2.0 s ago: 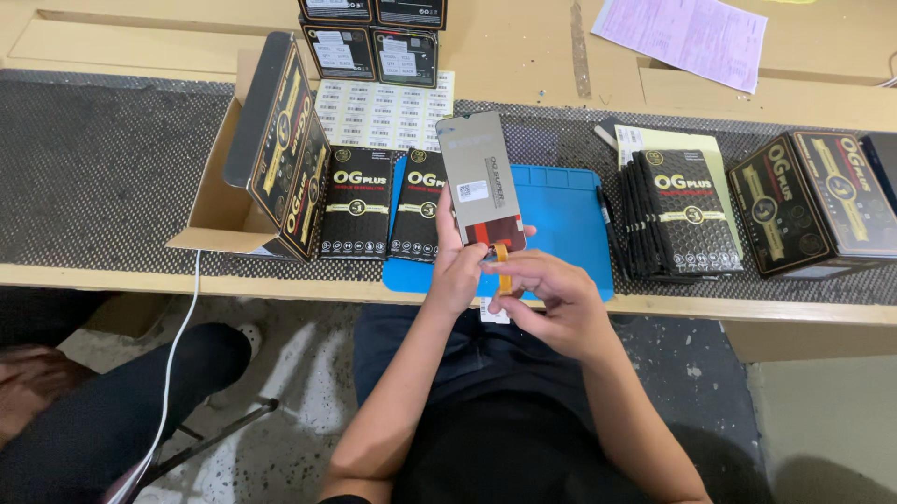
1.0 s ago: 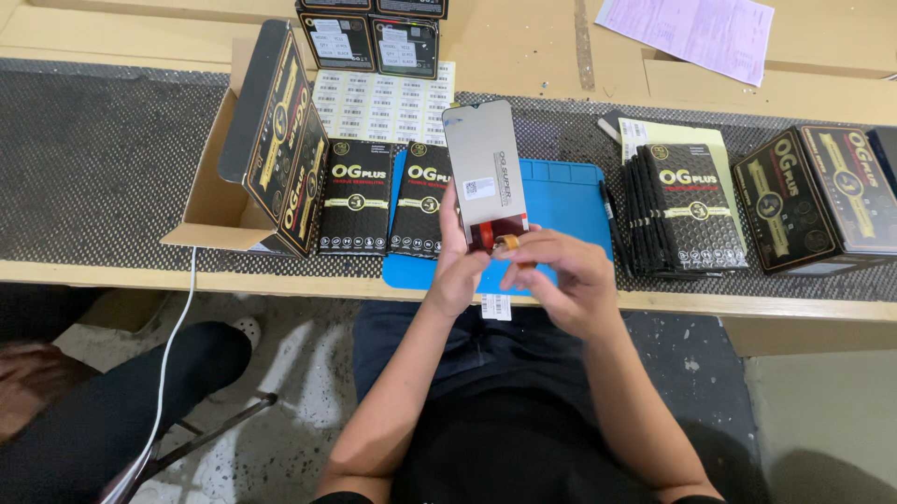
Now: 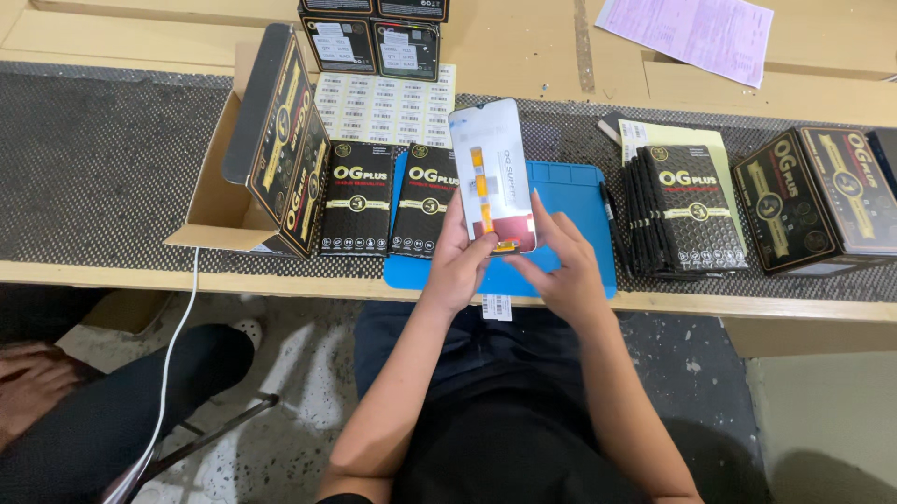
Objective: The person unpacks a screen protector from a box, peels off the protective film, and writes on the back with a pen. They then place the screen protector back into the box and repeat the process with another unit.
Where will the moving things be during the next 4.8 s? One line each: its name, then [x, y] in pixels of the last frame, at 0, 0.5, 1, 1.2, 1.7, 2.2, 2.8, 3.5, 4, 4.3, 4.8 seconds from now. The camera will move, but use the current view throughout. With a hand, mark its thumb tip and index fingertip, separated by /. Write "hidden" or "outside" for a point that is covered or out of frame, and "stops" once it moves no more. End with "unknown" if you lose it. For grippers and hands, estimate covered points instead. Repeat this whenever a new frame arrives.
phone display panel with orange flex cable: [492, 176] [500, 183] [533, 219] [549, 219] [548, 252] [551, 232] [529, 182] [549, 196] [553, 203] [546, 223] [563, 225]
left hand: [498, 237]/[472, 177] [494, 247]/[502, 190] [509, 281]/[528, 211] [506, 263]/[522, 219] [502, 269]/[510, 240] [506, 267]/[514, 224] [528, 248]/[507, 207] [561, 267]/[581, 261] [562, 249]/[576, 243] [558, 211]/[573, 199] [582, 240]/[592, 226]
right hand: [506, 256]/[535, 196] [514, 264]/[540, 191] [562, 184]/[564, 134] [604, 203]/[598, 178] [580, 302]/[574, 225] [601, 246]/[596, 193] [528, 204]/[562, 158] [551, 207]/[531, 171] [552, 223]/[539, 165] [544, 245]/[527, 175] [549, 260]/[558, 172]

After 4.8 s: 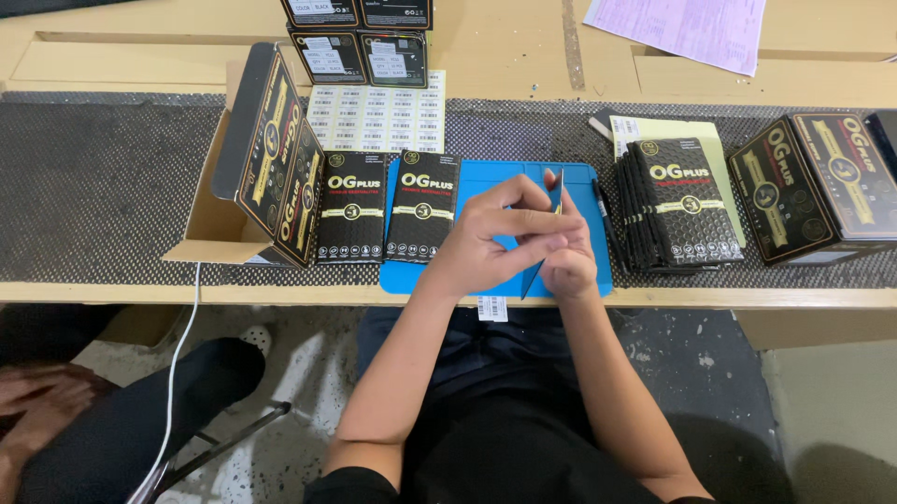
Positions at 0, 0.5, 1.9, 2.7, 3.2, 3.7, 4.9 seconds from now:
phone display panel with orange flex cable: [549, 224] [539, 226] [504, 181] [498, 173] [507, 176] [496, 198] [498, 208]
clear printed protective film: hidden hidden [504, 181] [489, 189] [508, 254] [505, 254] [503, 265]
left hand: [565, 237]/[573, 223] [546, 251]/[549, 246] [449, 225]/[452, 219] [454, 228]/[454, 218] [454, 229]/[449, 235] [441, 236]/[442, 224] [440, 239]/[438, 205]
right hand: [541, 258]/[546, 171] [534, 262]/[537, 177] [582, 189]/[582, 176] [483, 218]/[491, 236] [579, 272]/[576, 272] [575, 261]/[573, 260] [570, 273]/[570, 270]

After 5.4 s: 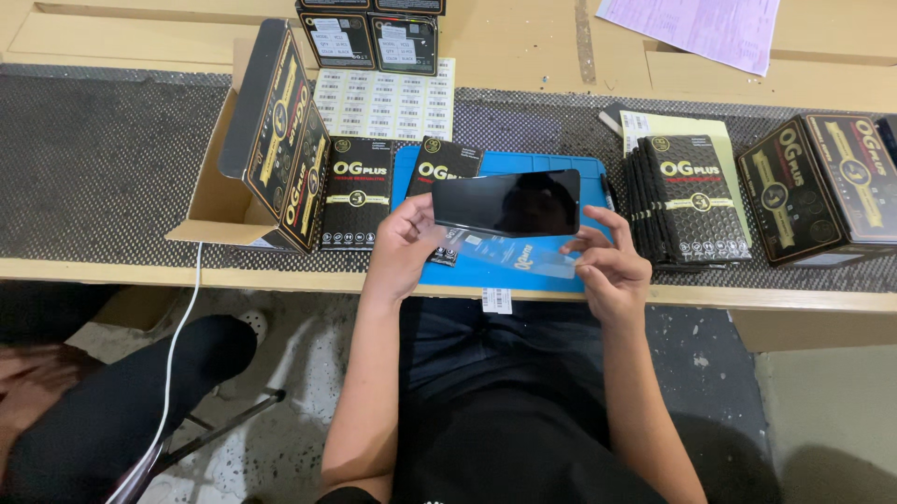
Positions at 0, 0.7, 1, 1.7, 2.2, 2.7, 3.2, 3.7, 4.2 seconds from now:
phone display panel with orange flex cable: [506, 203] [507, 212] [508, 221] [514, 236] [519, 244] [518, 249] [523, 250] [518, 249] [509, 219]
clear printed protective film: [510, 253] [509, 216] [508, 221] [514, 232] [519, 236] [519, 230] [526, 228] [527, 256] [509, 219]
left hand: [444, 231]/[443, 199] [449, 237]/[450, 200] [447, 237]/[453, 202] [451, 230]/[456, 224] [453, 229]/[455, 232] [448, 227]/[449, 229] [456, 235]/[456, 235] [454, 232]/[457, 232] [445, 225]/[448, 223]
right hand: [578, 268]/[579, 264] [597, 245]/[592, 240] [582, 247]/[587, 233] [590, 243]/[589, 242] [597, 238]/[594, 238] [601, 236]/[601, 237] [607, 202]/[605, 206] [602, 281]/[606, 282] [482, 283]/[476, 220]

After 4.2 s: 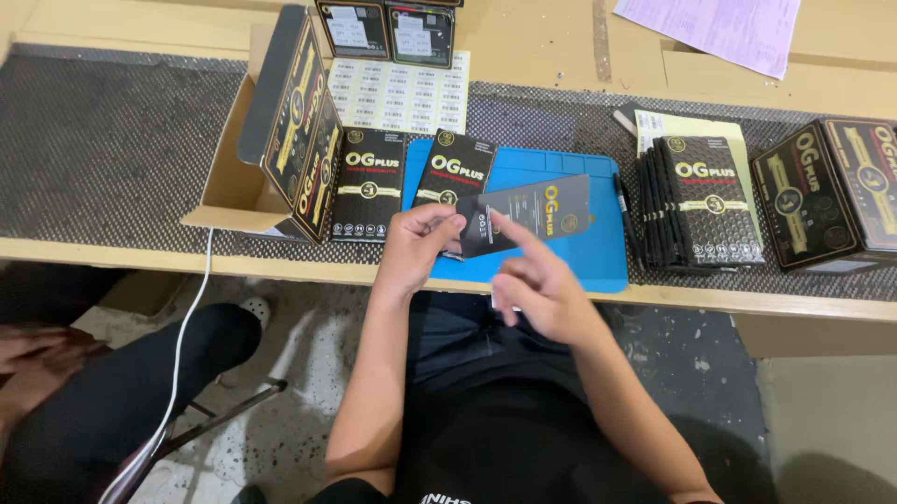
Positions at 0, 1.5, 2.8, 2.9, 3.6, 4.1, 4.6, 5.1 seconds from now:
phone display panel with orange flex cable: [524, 216] [539, 161] [528, 189] [520, 196] [526, 189] [533, 158] [492, 173] [489, 180]
clear printed protective film: [524, 216] [539, 161] [528, 189] [520, 196] [526, 189] hidden hidden hidden
left hand: [460, 220]/[463, 217] [524, 235]/[516, 200] [508, 205]/[498, 170] [496, 178]/[486, 140] [469, 126]/[507, 118] [535, 204]/[537, 167] [487, 259]/[503, 187] [475, 271]/[498, 186]
right hand: [497, 278]/[493, 215] [525, 219]/[527, 214] [528, 228]/[523, 217] [521, 235]/[514, 221] [529, 228]/[520, 215] [511, 234]/[534, 185] [536, 278]/[530, 259] [542, 322]/[520, 303]

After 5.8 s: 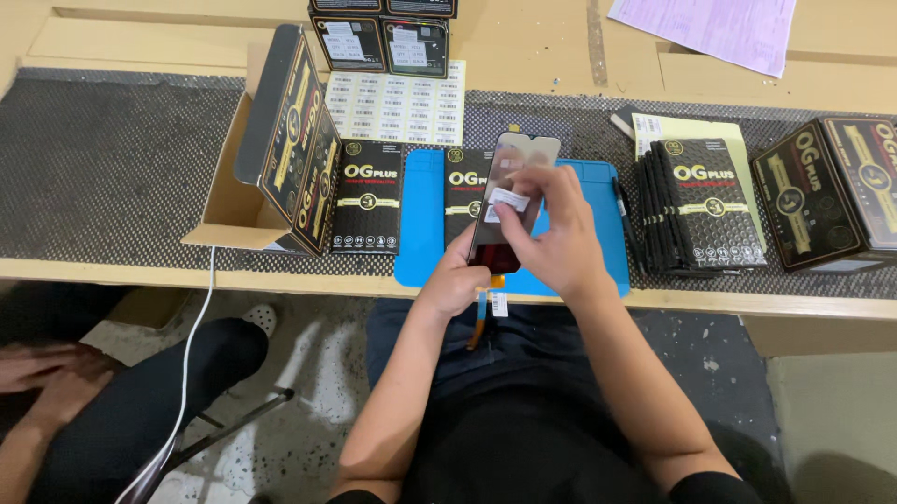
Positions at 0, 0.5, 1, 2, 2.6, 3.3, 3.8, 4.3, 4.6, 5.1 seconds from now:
phone display panel with orange flex cable: [512, 203] [506, 199] [460, 185] [474, 191] [478, 195] [503, 218] stops
black pen: [622, 210] [622, 210] [622, 210] [583, 226] [639, 218] [594, 229] [586, 237] stops
white barcode sticker: [509, 199] [498, 191] [449, 173] [463, 179] [467, 183] [492, 206] [501, 209] stops
left hand: [482, 284]/[502, 228] [487, 285]/[511, 221] [468, 264]/[473, 193] [476, 254]/[482, 200] [484, 242]/[482, 190] [502, 249]/[498, 196] [509, 258]/[504, 202] [501, 255]/[496, 202] [506, 260]/[501, 203] [508, 262]/[504, 205]
right hand: [495, 206]/[517, 180] [498, 193]/[538, 177] [578, 227]/[590, 214] [589, 219]/[579, 166] [707, 193]/[685, 192] [591, 223]/[551, 214] [522, 219]/[530, 221] stops

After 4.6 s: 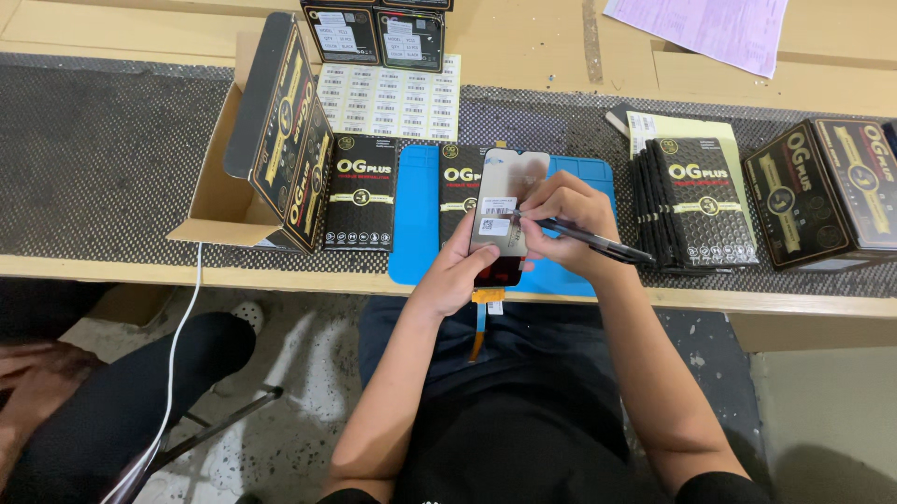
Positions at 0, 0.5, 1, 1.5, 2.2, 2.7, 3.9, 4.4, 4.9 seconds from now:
phone display panel with orange flex cable: [507, 217] [507, 216] [505, 213] [503, 215] [496, 212] [482, 205] [649, 210] [725, 194] hidden
clear printed protective film: hidden hidden hidden hidden hidden hidden [649, 210] [725, 194] hidden
black OG Plus sleeve: [469, 200] [469, 200] [469, 200] [469, 200] [469, 200] hidden [495, 205] [557, 258] [599, 239]
black pen: [583, 235] [584, 238] [612, 225] [591, 230] [593, 199] hidden hidden hidden hidden
white barcode sticker: [498, 206] [499, 205] [495, 200] [493, 202] [488, 197] [472, 190] hidden hidden hidden
left hand: [503, 257]/[498, 200] [506, 259]/[501, 202] [498, 248]/[502, 198] [498, 249]/[500, 198] [486, 246]/[493, 190] [478, 246]/[478, 186] [502, 246]/[505, 147] [536, 291]/[588, 227] [580, 289]/[604, 196]
right hand: [521, 216]/[531, 219] [522, 215]/[532, 219] [568, 225]/[586, 204] [584, 230]/[588, 172] [577, 237]/[591, 213] [501, 299]/[549, 213] [647, 243]/[647, 221] [702, 236]/[715, 198] [646, 284]/[656, 207]

